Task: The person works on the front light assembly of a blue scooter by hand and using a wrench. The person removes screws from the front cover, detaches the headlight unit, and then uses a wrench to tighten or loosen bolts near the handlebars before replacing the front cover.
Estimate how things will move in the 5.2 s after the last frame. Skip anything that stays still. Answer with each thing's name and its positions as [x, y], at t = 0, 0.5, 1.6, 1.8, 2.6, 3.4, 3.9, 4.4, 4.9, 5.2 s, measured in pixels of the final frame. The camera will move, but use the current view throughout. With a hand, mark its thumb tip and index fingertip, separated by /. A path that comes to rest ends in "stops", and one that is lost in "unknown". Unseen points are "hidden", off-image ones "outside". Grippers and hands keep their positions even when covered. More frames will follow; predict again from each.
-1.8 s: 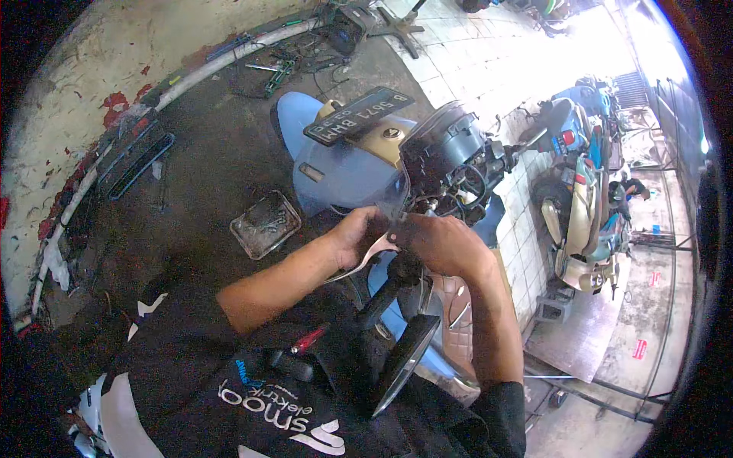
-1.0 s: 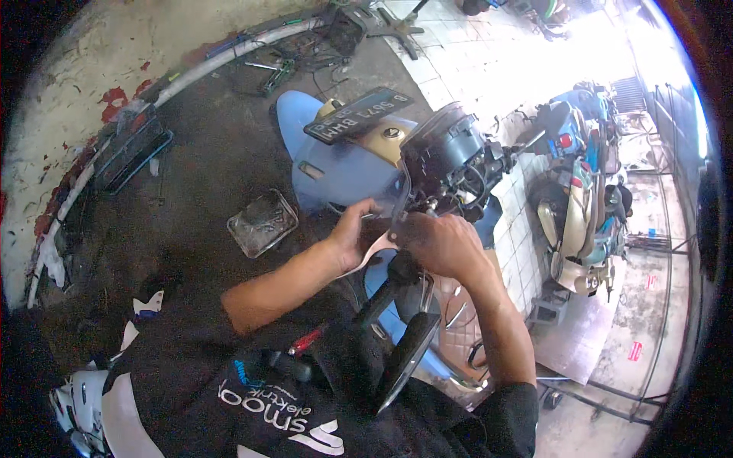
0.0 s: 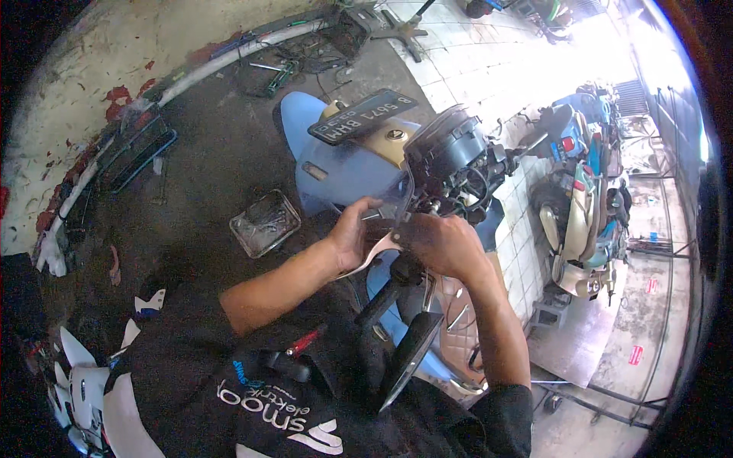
left hand: [378, 199]/[402, 213] [382, 197]/[408, 211] [394, 220]/[406, 227] [390, 218]/[404, 227] [384, 222]/[399, 227] [393, 216]/[406, 223] stops
right hand: [408, 238]/[418, 231] [408, 238]/[417, 231] [405, 235]/[418, 229] [405, 236]/[417, 231] [408, 247]/[414, 239] [443, 220]/[444, 208] [464, 209]/[465, 195] [466, 225]/[469, 224] [423, 210]/[424, 211] [423, 209]/[430, 208]

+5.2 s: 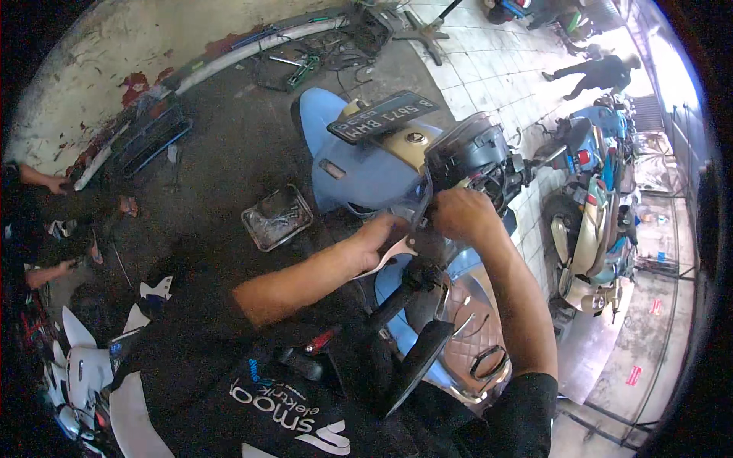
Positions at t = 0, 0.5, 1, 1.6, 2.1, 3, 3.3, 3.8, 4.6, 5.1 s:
left hand: [406, 221]/[418, 230] [413, 225]/[426, 231] [395, 214]/[411, 225] [398, 214]/[417, 225] [395, 212]/[412, 222] [395, 214]/[405, 223] [397, 214]/[409, 225] [399, 222]/[409, 229] [399, 212]/[415, 226] [405, 214]/[418, 222]
right hand: [439, 216]/[446, 215] [445, 226]/[447, 217] [427, 245]/[430, 240] [420, 247]/[424, 238] [424, 250]/[425, 238] [422, 250]/[420, 235] [422, 250]/[424, 238] [423, 248]/[424, 234] [418, 248]/[422, 237] [426, 250]/[424, 234]

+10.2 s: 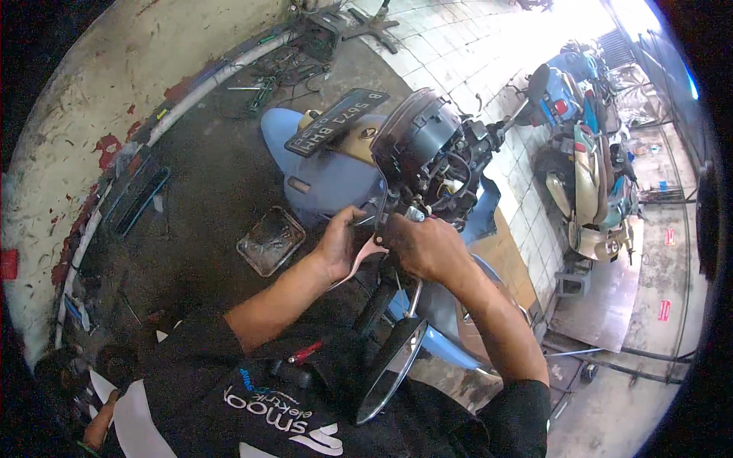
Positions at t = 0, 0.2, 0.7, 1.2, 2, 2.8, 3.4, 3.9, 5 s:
left hand: [362, 210]/[388, 218] [363, 209]/[390, 216] [362, 208]/[390, 216] [365, 210]/[390, 218] [364, 214]/[388, 221] [373, 223]/[390, 229] stops
right hand: [402, 246]/[397, 230] [403, 244]/[399, 230] [405, 243]/[403, 232] [399, 242]/[399, 229] [399, 243]/[401, 232] [443, 217]/[452, 202] [431, 150]/[441, 134] [468, 173]/[470, 171] [447, 169]/[440, 160]

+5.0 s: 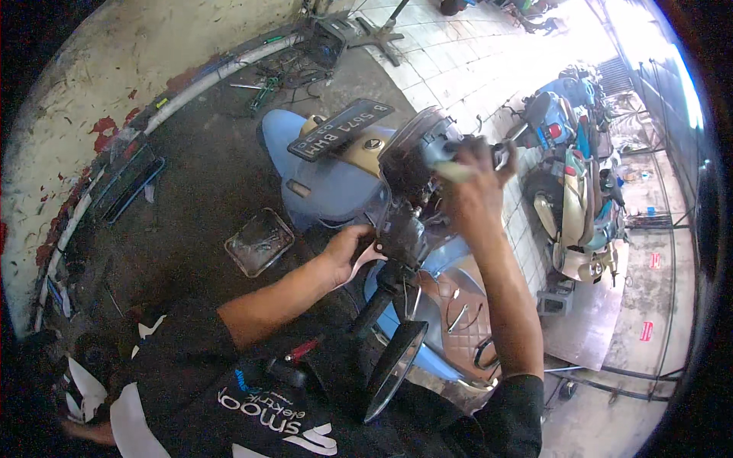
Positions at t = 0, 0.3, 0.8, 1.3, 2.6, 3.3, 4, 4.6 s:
left hand: [373, 227]/[386, 233] [377, 230]/[390, 234] [375, 230]/[390, 236] [372, 229]/[386, 235] [364, 210]/[386, 223] [361, 212]/[383, 225] [348, 207]/[373, 217] [355, 209]/[378, 216]
right hand: [447, 184]/[441, 175] [513, 171]/[533, 154] [556, 184]/[569, 178] [389, 250]/[401, 230] [390, 244]/[398, 234] stops

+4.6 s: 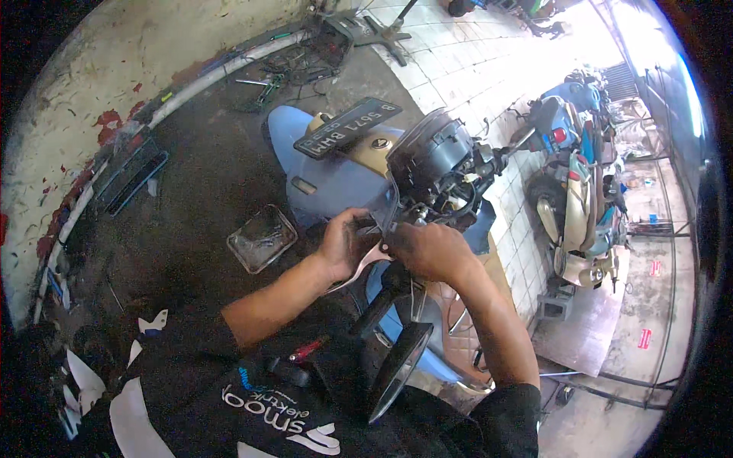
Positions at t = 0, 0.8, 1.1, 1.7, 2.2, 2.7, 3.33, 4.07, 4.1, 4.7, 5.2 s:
left hand: [361, 208]/[383, 216] [361, 206]/[386, 218] [359, 210]/[381, 221] [361, 212]/[381, 220] [352, 214]/[373, 219] [350, 211]/[378, 215] [361, 210]/[385, 221] [362, 215]/[381, 224] [362, 215]/[381, 222] [364, 217]/[383, 225] [378, 231]/[393, 239]
right hand: [392, 248]/[400, 237] [396, 251]/[397, 240] [397, 250]/[404, 243] [396, 248]/[404, 243] [400, 253]/[402, 244] [396, 252]/[400, 243] [395, 252]/[400, 244] [398, 253]/[401, 241] [398, 253]/[401, 240] [394, 252]/[402, 244] [427, 228]/[430, 215]

